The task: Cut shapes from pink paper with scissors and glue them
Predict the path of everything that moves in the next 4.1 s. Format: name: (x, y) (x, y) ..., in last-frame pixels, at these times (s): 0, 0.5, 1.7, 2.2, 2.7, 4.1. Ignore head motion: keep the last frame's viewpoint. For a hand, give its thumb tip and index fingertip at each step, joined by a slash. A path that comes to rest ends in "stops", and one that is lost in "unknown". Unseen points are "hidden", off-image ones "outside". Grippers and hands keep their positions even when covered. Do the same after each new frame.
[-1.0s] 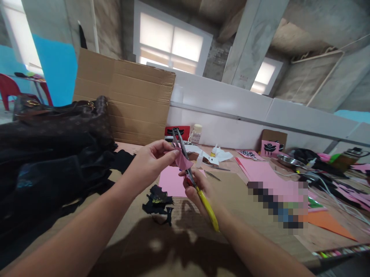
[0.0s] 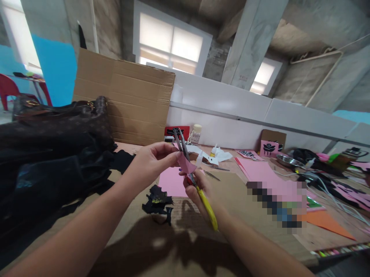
yellow and red handled scissors: (191, 175) (191, 175) (191, 176) (191, 176) (190, 175) (217, 168)
small pink paper piece: (184, 162) (187, 160) (186, 161) (185, 160) (185, 161) (194, 169)
left hand: (184, 153)/(182, 158) (184, 151)/(181, 155) (185, 153)/(180, 159) (183, 152)/(178, 159) (182, 153)/(178, 158) (190, 163)/(187, 166)
right hand: (188, 186)/(181, 176) (185, 184)/(180, 176) (183, 185)/(181, 175) (182, 186)/(181, 175) (181, 185)/(182, 176) (198, 174)/(203, 161)

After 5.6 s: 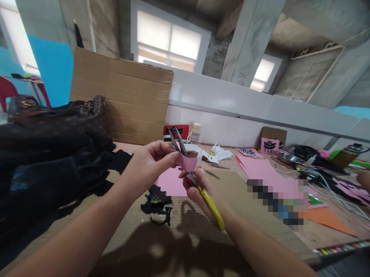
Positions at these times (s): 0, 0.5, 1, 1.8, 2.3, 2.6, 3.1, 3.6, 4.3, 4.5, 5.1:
right hand: (187, 188)/(181, 178) (184, 190)/(180, 177) (184, 191)/(180, 177) (185, 192)/(180, 175) (180, 190)/(180, 176) (180, 190)/(181, 176) (185, 192)/(179, 177) (185, 190)/(180, 178) (185, 193)/(180, 179) (185, 192)/(179, 178) (183, 191)/(179, 177)

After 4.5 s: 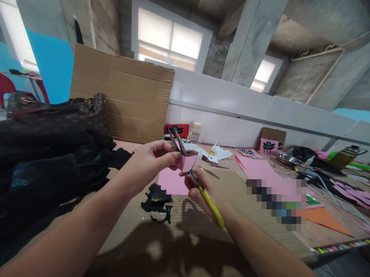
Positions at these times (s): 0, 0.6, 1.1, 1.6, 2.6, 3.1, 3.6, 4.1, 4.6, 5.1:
yellow and red handled scissors: (193, 176) (192, 176) (192, 175) (212, 162) (214, 167) (218, 163) (211, 165) (192, 174) stops
small pink paper piece: (187, 162) (187, 163) (189, 161) (188, 167) (189, 176) (192, 177) (187, 162) (182, 154) stops
left hand: (182, 155)/(176, 161) (183, 154)/(178, 160) (183, 153)/(177, 157) (190, 160)/(187, 158) (194, 169)/(192, 170) (198, 170)/(195, 176) (192, 161)/(188, 164) (187, 151)/(181, 158) (186, 152)/(177, 159) (188, 153)/(177, 159)
right hand: (186, 190)/(180, 176) (184, 189)/(180, 176) (182, 186)/(183, 177) (194, 172)/(198, 161) (193, 174)/(200, 162) (198, 170)/(203, 161) (197, 171)/(196, 164) (183, 188)/(181, 177) stops

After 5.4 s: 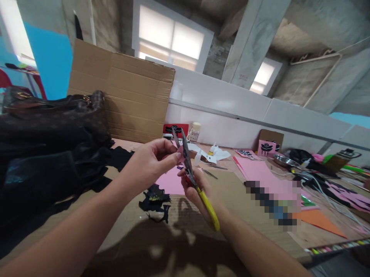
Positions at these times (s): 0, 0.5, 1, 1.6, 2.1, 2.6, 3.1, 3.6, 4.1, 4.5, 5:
left hand: (186, 153)/(177, 158) (184, 154)/(175, 159) (185, 154)/(176, 158) (185, 153)/(175, 159) (186, 152)/(176, 158) (188, 151)/(184, 152) (185, 151)/(179, 156) (183, 153)/(176, 158) stops

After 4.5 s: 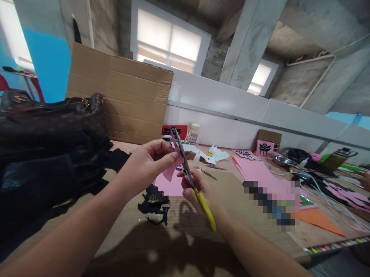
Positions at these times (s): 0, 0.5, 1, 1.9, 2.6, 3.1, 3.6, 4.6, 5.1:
yellow and red handled scissors: (188, 174) (188, 174) (189, 175) (188, 174) (188, 174) (188, 175) (188, 175) (188, 174) (198, 166)
small pink paper piece: (174, 162) (174, 162) (174, 161) (172, 159) (173, 148) (174, 148) (174, 149) (174, 149) (179, 157)
left hand: (180, 154)/(174, 159) (179, 154)/(174, 159) (180, 154)/(174, 158) (181, 150)/(178, 154) (181, 151)/(177, 151) (183, 151)/(179, 153) (182, 151)/(179, 153) (182, 151)/(179, 152) (187, 159)/(183, 149)
right hand: (183, 190)/(178, 178) (183, 190)/(178, 178) (186, 190)/(179, 176) (183, 189)/(178, 176) (182, 189)/(178, 177) (183, 189)/(178, 177) (182, 190)/(178, 177) (179, 189)/(178, 176) (186, 173)/(188, 165)

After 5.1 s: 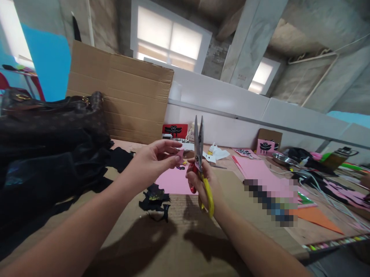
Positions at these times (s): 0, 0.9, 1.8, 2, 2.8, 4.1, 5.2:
yellow and red handled scissors: (199, 164) (216, 164) (196, 166) (193, 168) (189, 171) stops
small pink paper piece: (180, 155) (186, 163) (181, 158) (176, 157) (175, 154) (177, 152) (177, 150)
left hand: (187, 157)/(184, 147) (192, 164)/(189, 168) (186, 154)/(186, 158) (181, 149)/(179, 158) (180, 153)/(179, 156) (181, 150)/(180, 157) (181, 150)/(179, 156)
right hand: (187, 171)/(189, 163) (195, 170)/(201, 160) (190, 178)/(186, 166) (187, 182)/(182, 171) (185, 186)/(179, 175) (183, 185)/(179, 174) (186, 187)/(179, 175)

